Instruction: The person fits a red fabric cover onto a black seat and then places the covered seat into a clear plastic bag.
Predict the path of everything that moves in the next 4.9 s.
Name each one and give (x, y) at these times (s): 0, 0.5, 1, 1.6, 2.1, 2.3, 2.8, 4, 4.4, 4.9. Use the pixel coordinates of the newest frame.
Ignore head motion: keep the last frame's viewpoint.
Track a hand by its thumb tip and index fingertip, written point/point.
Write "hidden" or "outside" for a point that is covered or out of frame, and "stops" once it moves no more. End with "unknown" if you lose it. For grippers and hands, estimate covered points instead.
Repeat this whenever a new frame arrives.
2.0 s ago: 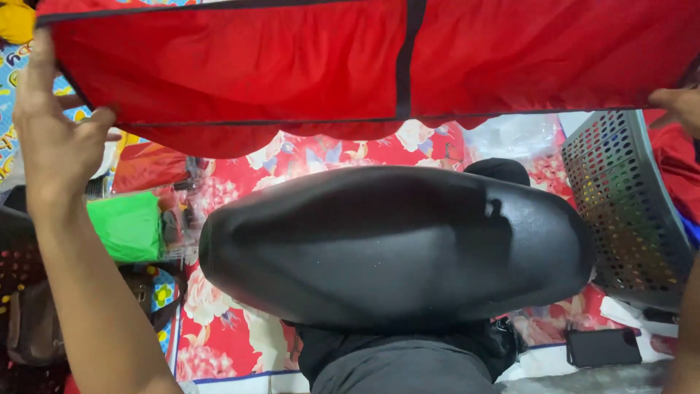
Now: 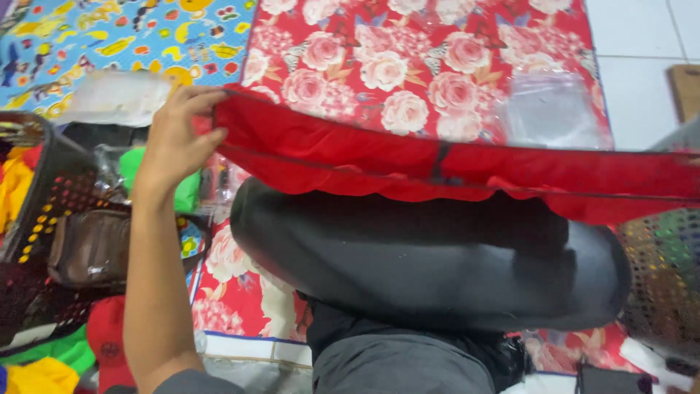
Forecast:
red fabric seat cover with black trim: (437, 164) (426, 142) (422, 192) (438, 208) (429, 202) (431, 199) (436, 187) (443, 195) (441, 193) (435, 194)
left hand: (223, 137)/(228, 100) (220, 158)/(235, 128) (219, 207)/(218, 191) (244, 256)/(231, 254) (224, 227)/(223, 215) (219, 174)/(214, 170) (250, 221)/(237, 212) (251, 216)/(237, 222) (253, 221)/(239, 225) (228, 224)/(244, 218)

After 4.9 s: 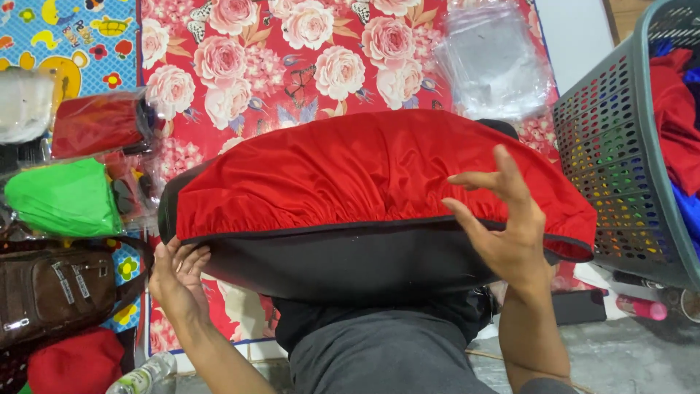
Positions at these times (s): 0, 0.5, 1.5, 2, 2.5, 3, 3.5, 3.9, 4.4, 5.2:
red fabric seat cover with black trim: (381, 170) (369, 175) (370, 176) (370, 177) (368, 173) (363, 174) (364, 171) (380, 173) (386, 178) (382, 182)
left hand: (159, 248)/(180, 237) (176, 241)/(178, 244) (171, 243)/(173, 242) (179, 241)/(186, 242) (178, 236)/(188, 240) (176, 241)/(184, 249) (172, 242)/(173, 249) (189, 240)/(188, 242) (197, 238)/(195, 241) (175, 252)/(174, 257)
right hand: (447, 203)/(502, 148) (539, 250)/(565, 204) (548, 274)/(586, 224) unknown

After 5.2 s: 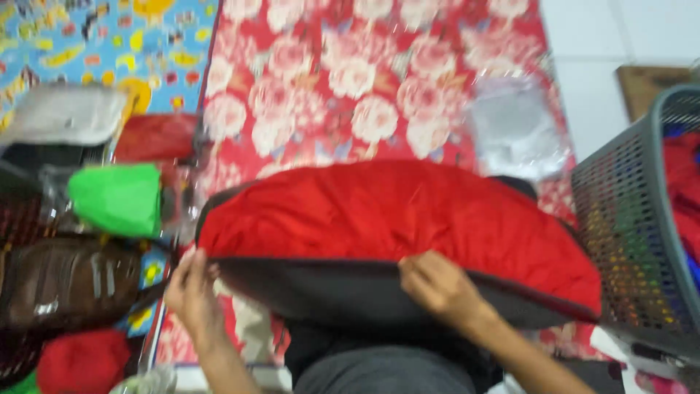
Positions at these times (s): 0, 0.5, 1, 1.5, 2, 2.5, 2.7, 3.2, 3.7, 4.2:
red fabric seat cover with black trim: (399, 212) (383, 217) (372, 214) (364, 211) (376, 213) (374, 208) (381, 212) (386, 211) (390, 207) (391, 208)
left hand: (197, 252)/(194, 257) (191, 255)/(197, 266) (174, 257)/(180, 273) (157, 268)/(159, 282) (171, 270)/(185, 255) (169, 272)/(179, 283) (171, 273)/(178, 265) (178, 268)/(172, 268) (458, 275)/(462, 258) (466, 273)/(469, 267)
right hand: (396, 272)/(404, 271) (373, 268)/(380, 273) (369, 271)/(375, 271) (376, 278)/(367, 268) (372, 281)/(371, 272) (559, 292)/(564, 291) (559, 301)/(577, 291) (566, 294)/(589, 281) (553, 311)/(585, 294) (565, 298)/(575, 291)

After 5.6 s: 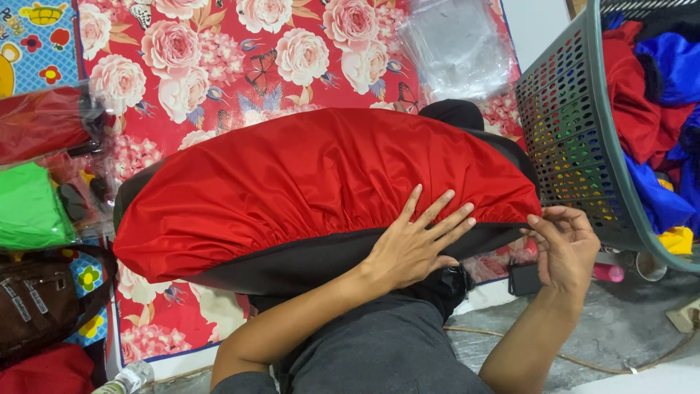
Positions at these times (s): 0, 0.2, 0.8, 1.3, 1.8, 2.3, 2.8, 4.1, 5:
red fabric seat cover with black trim: (334, 175) (331, 176) (334, 173) (337, 174) (336, 176) (336, 175) (334, 175) (332, 171) (238, 192)
left hand: (459, 263)/(473, 218) (459, 264)/(474, 218) (446, 268)/(429, 211) (356, 248)/(353, 223) (332, 253)/(324, 228) (328, 250)/(331, 235) (328, 248)/(331, 236) (347, 249)/(345, 231) (365, 247)/(349, 231)
right hand: (537, 220)/(553, 212) (531, 220)/(547, 211) (538, 225)/(557, 215) (537, 230)/(552, 215) (536, 228)/(552, 214) (544, 226)/(560, 214) (541, 227)/(558, 213) (551, 224)/(571, 212) (35, 261)/(13, 272)

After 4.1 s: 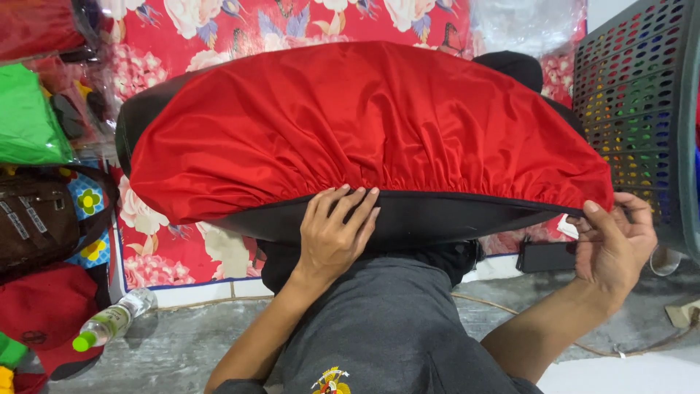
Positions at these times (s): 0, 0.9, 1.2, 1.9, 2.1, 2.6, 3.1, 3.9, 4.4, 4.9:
red fabric seat cover with black trim: (366, 120) (270, 130) (269, 136) (224, 153) (251, 139) (261, 132) (266, 107) (292, 107) (279, 113) (297, 116)
left hand: (374, 208)/(375, 189) (394, 208)/(380, 189) (395, 215)/(382, 201) (140, 225)/(127, 225) (163, 231)/(152, 201) (159, 190)/(155, 194) (149, 138)/(119, 132) (214, 153)/(194, 154) (209, 168)/(190, 164) (213, 170)/(198, 166)
right hand: (596, 207)/(621, 196) (45, 182)/(21, 191) (129, 210)/(120, 212) (262, 177)/(262, 162) (308, 213)/(305, 196) (322, 191)/(309, 183) (299, 171)/(297, 149) (241, 142)/(222, 120) (221, 165)/(232, 161) (238, 183)/(246, 157)

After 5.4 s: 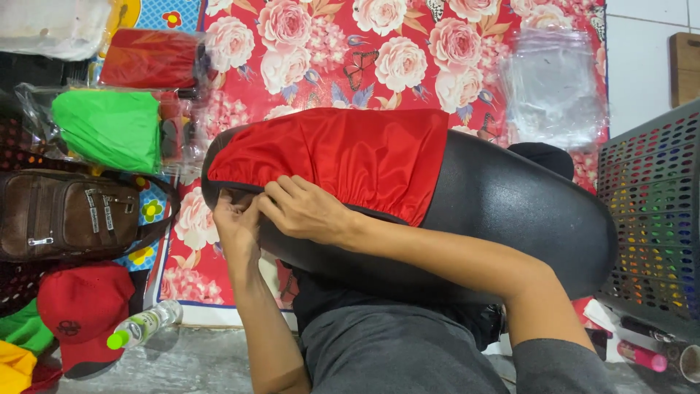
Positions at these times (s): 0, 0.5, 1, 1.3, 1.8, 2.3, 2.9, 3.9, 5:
left hand: (262, 193)/(245, 183) (261, 188)/(243, 180) (256, 196)/(246, 189) (252, 193)/(244, 188) (208, 172)/(214, 188) (213, 172)/(212, 189) (215, 172)/(212, 189) (218, 174)/(216, 188) (218, 185)/(219, 196)
right hand: (267, 202)/(269, 195) (264, 203)/(264, 190) (260, 196)/(254, 192) (256, 195)/(251, 190) (351, 236)/(354, 208) (405, 232)/(398, 232) (415, 232)/(401, 233) (409, 238)/(410, 241) (417, 237)/(409, 232)

